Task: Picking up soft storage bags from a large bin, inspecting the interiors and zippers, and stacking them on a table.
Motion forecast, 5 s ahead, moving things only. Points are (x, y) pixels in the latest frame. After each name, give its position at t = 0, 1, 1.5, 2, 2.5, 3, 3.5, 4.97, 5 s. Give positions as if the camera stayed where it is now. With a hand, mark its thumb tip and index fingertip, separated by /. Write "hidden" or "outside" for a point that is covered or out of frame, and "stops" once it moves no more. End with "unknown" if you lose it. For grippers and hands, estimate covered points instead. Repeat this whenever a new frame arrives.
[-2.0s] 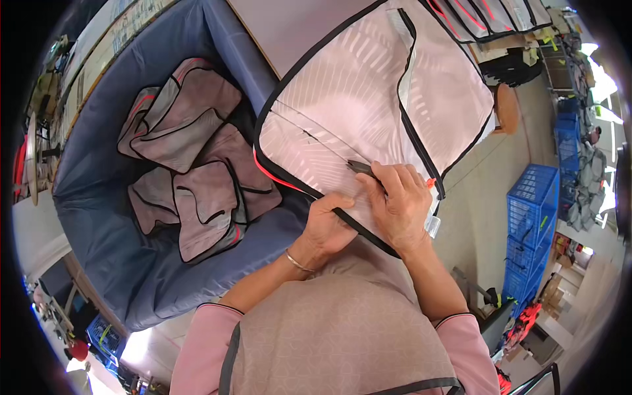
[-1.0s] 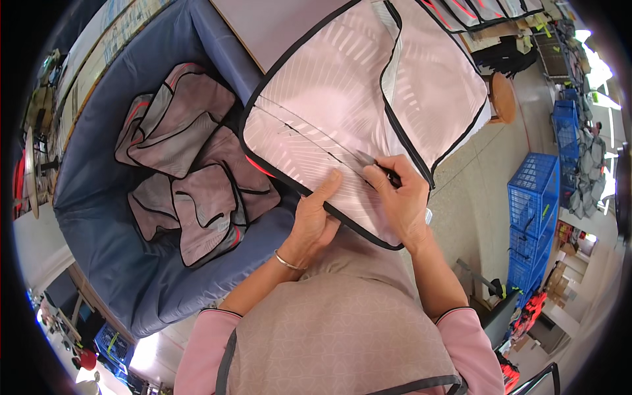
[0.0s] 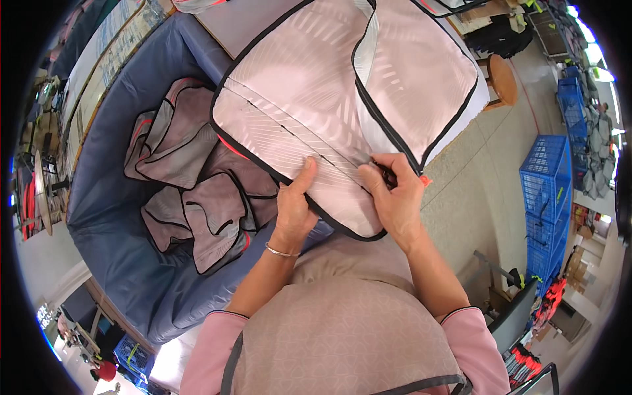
pink storage bag with black trim: (344, 107) (349, 110) (348, 112) (337, 106) (334, 79) (341, 66) (353, 94) (343, 96) (342, 95)
black thread snips: (383, 172) (357, 164) (368, 165) (368, 142) (330, 133) (341, 124) (394, 192) (447, 173) (454, 171)
left hand: (313, 159)/(315, 149) (328, 164)/(336, 153) (329, 163)/(338, 153) (317, 176)/(302, 163) (301, 173)/(312, 168) (291, 174)/(295, 148) (339, 176)/(346, 166) (327, 182)/(334, 174) (323, 184)/(328, 178)
right hand: (363, 169)/(374, 162) (359, 172)/(372, 166) (364, 169)/(376, 163) (357, 142)/(365, 141) (321, 145)/(331, 134) (326, 143)/(347, 122) (381, 198)/(394, 185) (434, 165)/(439, 163) (448, 158)/(452, 157)

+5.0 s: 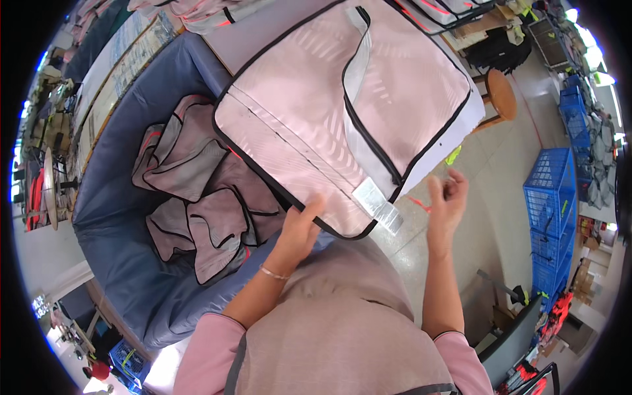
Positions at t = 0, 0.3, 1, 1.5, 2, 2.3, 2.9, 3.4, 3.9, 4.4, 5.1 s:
pink storage bag with black trim: (340, 116) (345, 111) (358, 127) (364, 179) (479, 242) (461, 320) (474, 362) outside (462, 389) (468, 391) (468, 391)
black thread snips: (445, 188) (443, 166) (455, 158) (536, 328) (492, 297) (463, 338) (437, 376) outside outside (432, 374) (445, 279)
left hand: (317, 200)/(323, 194) (200, 135)/(208, 131) (268, 141)/(270, 139) (275, 175)/(285, 165) (359, 216)/(351, 198) (423, 286)/(412, 273) (480, 326)/(477, 321) (497, 375)/(502, 372) (423, 339)/(419, 337) (384, 347)/(384, 342) (315, 323)/(317, 315)
right hand: (440, 175)/(444, 173) (434, 157)/(434, 164) (437, 151)/(437, 158) (534, 282)/(543, 274) (490, 295)/(492, 294) (460, 337)/(462, 334) (440, 372)/(439, 371) outside outside (439, 390)/(436, 387) (439, 278)/(437, 281)

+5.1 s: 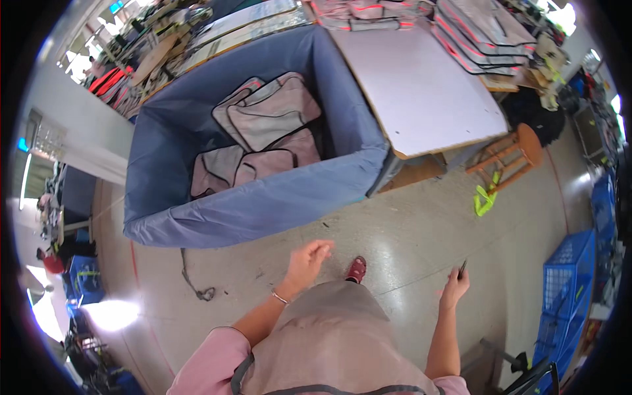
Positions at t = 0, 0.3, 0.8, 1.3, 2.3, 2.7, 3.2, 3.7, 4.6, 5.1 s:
pink storage bag with black trim: (274, 115) (274, 115) (274, 115) (270, 113) (236, 39) (364, 44) (405, 144) (406, 133) (399, 98) (388, 77)
black thread snips: (462, 270) (410, 155) (383, 167) (406, 180) (365, 101) (413, 150) (459, 208) (485, 178) (371, 87) (348, 66)
left hand: (325, 249)/(330, 245) (228, 169)/(230, 163) (230, 144)/(230, 144) (234, 122)/(231, 115) (211, 32)/(213, 24) (293, 28)/(308, 14) (332, 188)/(337, 186) (328, 118)/(331, 122) (348, 125)/(362, 130) (344, 91)/(341, 91)
right hand: (455, 267)/(453, 273) (406, 155)/(408, 152) (388, 167)/(387, 157) (405, 177)/(410, 175) (357, 95)/(363, 97) (483, 40)/(471, 43) (457, 197)/(454, 201) (479, 172)/(480, 175) (358, 89)/(364, 97) (335, 78)/(349, 60)

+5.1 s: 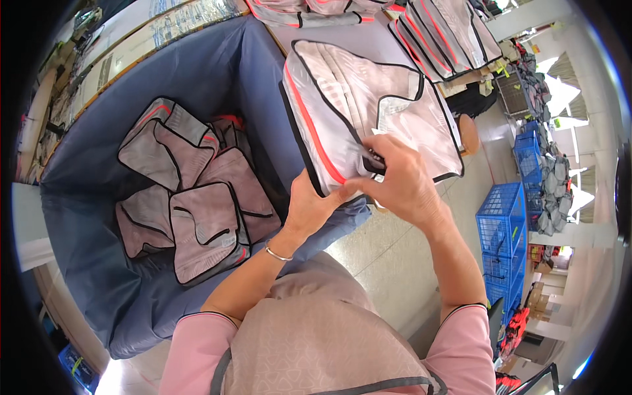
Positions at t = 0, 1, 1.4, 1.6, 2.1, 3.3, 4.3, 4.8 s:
pink storage bag with black trim: (370, 117) (363, 145) (381, 156) (384, 165) (375, 182) (359, 141) stops
black thread snips: (370, 159) (402, 187) (342, 183) (343, 176) (331, 148) (356, 165) (350, 164) (349, 163)
left hand: (355, 185)/(336, 166) (300, 175)/(303, 148) (316, 147)/(294, 125) (326, 158)/(312, 126) (267, 196)/(265, 177) (288, 163)/(291, 158) (307, 162)/(325, 158) (305, 163)/(320, 157)
right hand: (354, 179)/(367, 144) (373, 203)/(384, 192) (327, 197)/(344, 166) (351, 171)/(359, 158) (350, 160)/(350, 142) (346, 167)/(347, 160) (348, 170)/(357, 163) (345, 166)/(355, 161)

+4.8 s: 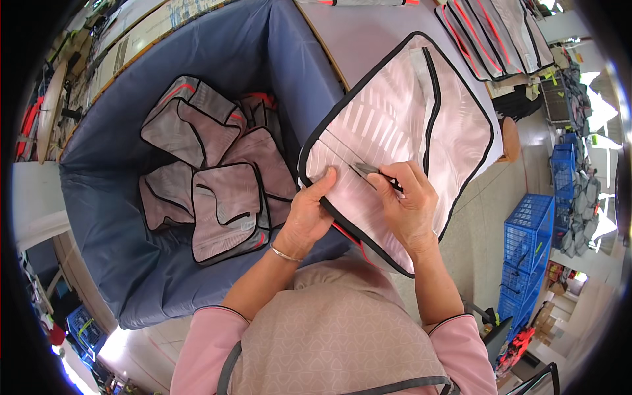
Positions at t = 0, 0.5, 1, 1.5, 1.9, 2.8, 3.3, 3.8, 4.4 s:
pink storage bag with black trim: (397, 150) (397, 147) (391, 150) (390, 147) (392, 150) (390, 151) (386, 153) (383, 150) (385, 145)
black thread snips: (377, 175) (363, 150) (354, 171) (364, 152) (382, 199) (381, 186) (386, 186) (372, 178) (373, 157)
left hand: (328, 167)/(347, 159) (324, 168)/(340, 161) (319, 166)/(333, 159) (346, 193)/(342, 186) (339, 181)/(349, 176) (339, 182)/(348, 174) (328, 174)/(343, 167) (328, 173)/(341, 165) (324, 168)/(340, 166)
right hand: (373, 178)/(384, 174) (357, 152)/(366, 140) (354, 176)/(367, 168) (364, 149)/(362, 152) (379, 205)/(393, 197) (362, 191)/(383, 177) (382, 191)/(394, 181) (376, 183)/(385, 175) (362, 157)/(369, 151)

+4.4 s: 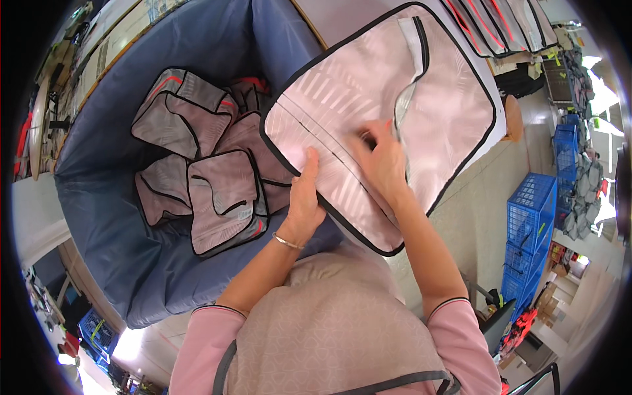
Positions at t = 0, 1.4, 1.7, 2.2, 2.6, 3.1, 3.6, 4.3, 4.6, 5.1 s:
black thread snips: (367, 139) (379, 194) (378, 192) (391, 178) (382, 170) (403, 217) (402, 212) (401, 212) (422, 188) (459, 178)
left hand: (314, 153)/(332, 150) (351, 188)/(352, 175) (350, 189)/(347, 172) (340, 181)/(339, 168) (363, 210)/(358, 198) (373, 210)/(375, 195) (377, 213)/(375, 191) (376, 213)/(376, 193) (371, 217)/(372, 201) (294, 193)/(266, 167)
right hand: (355, 140)/(363, 133) (376, 199)/(389, 194) (378, 198)/(389, 192) (383, 176)/(387, 175) (376, 165)/(374, 164) (400, 222)/(415, 218) (399, 217)/(412, 217) (402, 217)/(414, 217) (390, 204)/(426, 174) (449, 168)/(454, 169)

